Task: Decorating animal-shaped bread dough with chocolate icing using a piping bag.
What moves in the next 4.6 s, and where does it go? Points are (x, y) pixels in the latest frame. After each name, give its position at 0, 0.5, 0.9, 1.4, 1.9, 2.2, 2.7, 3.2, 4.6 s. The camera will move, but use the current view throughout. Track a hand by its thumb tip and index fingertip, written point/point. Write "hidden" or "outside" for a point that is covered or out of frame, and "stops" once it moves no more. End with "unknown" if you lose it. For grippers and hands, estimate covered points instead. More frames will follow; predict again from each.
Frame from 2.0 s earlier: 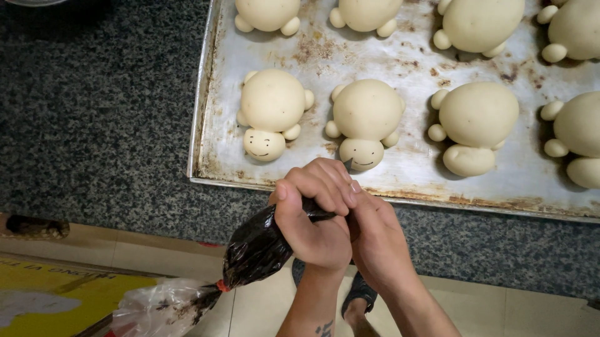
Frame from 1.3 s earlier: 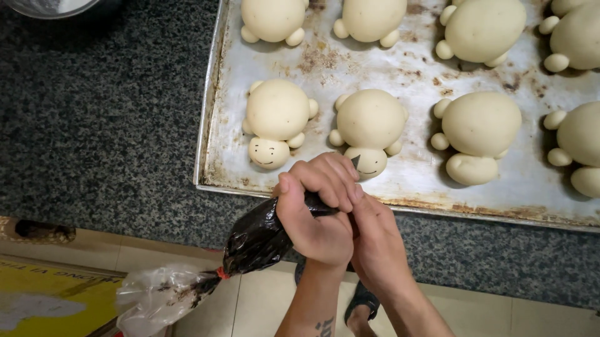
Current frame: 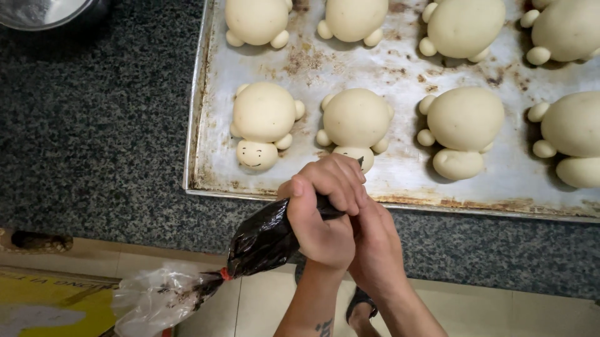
piping bag of chocolate icing: (266, 238) (274, 234) (275, 235) (244, 265) (356, 321) (413, 327) (418, 293) (413, 271) (419, 273)
left hand: (301, 181)/(340, 205) (319, 173)/(351, 204) (315, 172)/(351, 204) (267, 212)/(328, 234) (410, 272)/(473, 301) (487, 277)/(543, 292) (481, 231)/(537, 245) (482, 207)/(522, 225) (498, 212)/(542, 229)
right hand: (362, 194)/(333, 195) (360, 198)/(334, 193) (360, 199)/(333, 193) (368, 201)/(346, 221) (446, 230)/(419, 246) (469, 223)/(439, 237) (477, 208)/(449, 213) (473, 201)/(440, 215) (484, 207)/(447, 210)

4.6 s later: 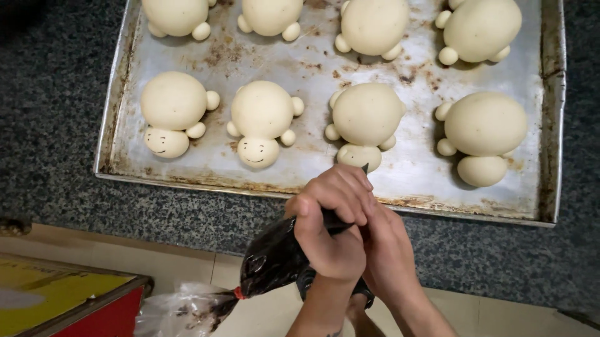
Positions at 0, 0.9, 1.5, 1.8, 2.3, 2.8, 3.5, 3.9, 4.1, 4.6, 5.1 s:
piping bag of chocolate icing: (275, 256) (283, 248) (283, 246) (263, 261) (270, 250) (274, 246) (270, 249) (265, 250) (262, 249) (257, 250) (254, 250)
left hand: (305, 200)/(349, 217) (320, 191)/(359, 217) (320, 190)/(359, 218) (288, 208)/(338, 232) (305, 200)/(344, 226) (312, 196)/(347, 225) (303, 195)/(338, 223) (297, 194)/(332, 223) (293, 194)/(330, 223) (284, 194)/(322, 221) (275, 191)/(315, 214)
right hand: (371, 201)/(340, 203) (374, 201)/(344, 214) (373, 200)/(345, 213) (367, 211)/(340, 222) (368, 213)/(344, 219) (369, 209)/(344, 220) (365, 211)/(344, 218) (361, 207)/(336, 220) (359, 208)/(335, 217) (353, 203)/(326, 217) (349, 200)/(321, 213)

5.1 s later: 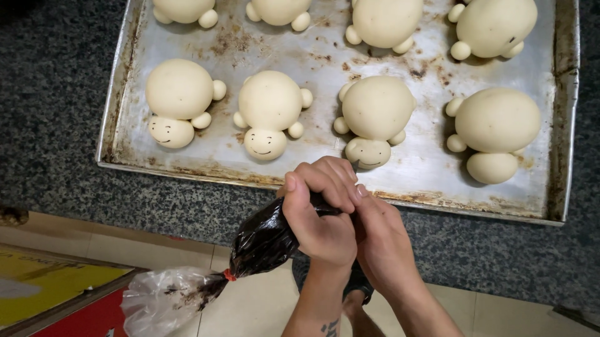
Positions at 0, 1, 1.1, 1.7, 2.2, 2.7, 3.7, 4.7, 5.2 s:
piping bag of chocolate icing: (266, 238) (267, 212) (268, 211) (268, 207) (260, 224) (285, 226) (286, 225) (377, 302) (436, 309)
left hand: (292, 177)/(334, 202) (295, 151)/(334, 184) (296, 151)/(335, 183) (297, 146)/(337, 179) (289, 162)/(334, 189) (329, 168)/(368, 198) (326, 164)/(366, 196) (445, 258)/(499, 290) (506, 258)/(546, 276)
right hand: (362, 190)/(332, 203) (365, 183)/(332, 188) (365, 184)/(333, 186) (364, 183)/(333, 189) (367, 185)/(339, 196) (381, 191)/(348, 204) (379, 189)/(343, 200) (462, 235)/(439, 251) (489, 225)/(475, 242)

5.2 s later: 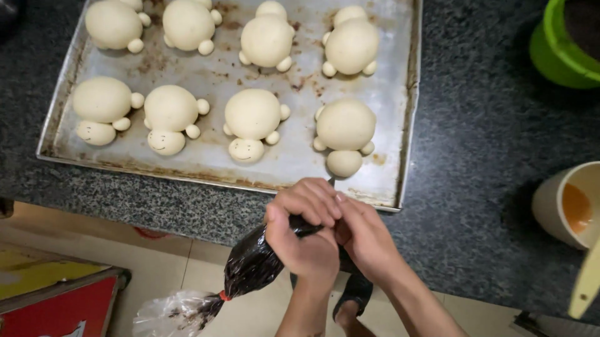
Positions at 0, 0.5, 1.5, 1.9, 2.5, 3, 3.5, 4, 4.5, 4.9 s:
piping bag of chocolate icing: (256, 260) (258, 248) (262, 240) (262, 251) (267, 244) (267, 242) (265, 244) (254, 249) (259, 242) (259, 240)
left hand: (272, 206)/(311, 221) (274, 192)/(311, 207) (280, 184)/(314, 200) (279, 194)/(319, 210) (289, 187)/(322, 207) (293, 184)/(325, 205) (291, 186)/(324, 206) (276, 195)/(314, 214) (286, 191)/(317, 212) (284, 189)/(317, 212)
right hand: (341, 198)/(328, 213) (337, 193)/(315, 202) (339, 192)/(315, 199) (348, 196)/(327, 203) (349, 199)/(328, 201) (349, 196)/(326, 202) (349, 198)/(327, 204) (349, 207)/(331, 209) stops

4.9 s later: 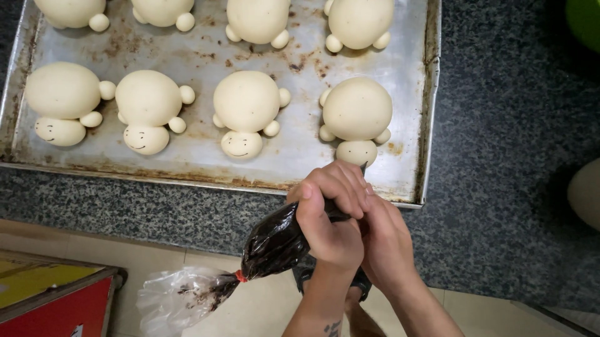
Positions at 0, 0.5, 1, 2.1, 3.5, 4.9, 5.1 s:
piping bag of chocolate icing: (277, 241) (273, 243) (270, 246) (265, 247) (263, 227) (275, 230) (277, 229)
left hand: (310, 185)/(348, 211) (305, 186)/(343, 212) (301, 187)/(337, 213) (288, 184)/(329, 207) (282, 165)/(323, 192) (310, 170)/(346, 196) (311, 167)/(349, 196)
right hand: (369, 198)/(349, 202) (366, 199)/(346, 204) (362, 199)/(342, 209) (359, 187)/(333, 203) (356, 184)/(327, 196) (361, 192)/(331, 189) (361, 191)/(332, 190)

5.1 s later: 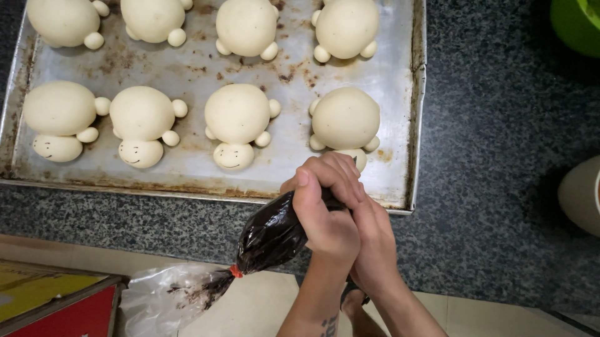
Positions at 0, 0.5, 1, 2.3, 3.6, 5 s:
piping bag of chocolate icing: (273, 233) (274, 237) (122, 314) outside outside outside
metal baking tray of animal-shaped dough: (211, 84) (211, 84) (211, 84) (220, 171) (191, 169) (143, 136)
left hand: (305, 170)/(343, 199) (303, 174)/(344, 200) (132, 230)/(205, 278) outside outside outside
right hand: (357, 192)/(328, 193) (363, 190)/(328, 194) (452, 185)/(431, 205) (345, 243)/(341, 222) (360, 235)/(381, 224) (270, 144)/(268, 156)

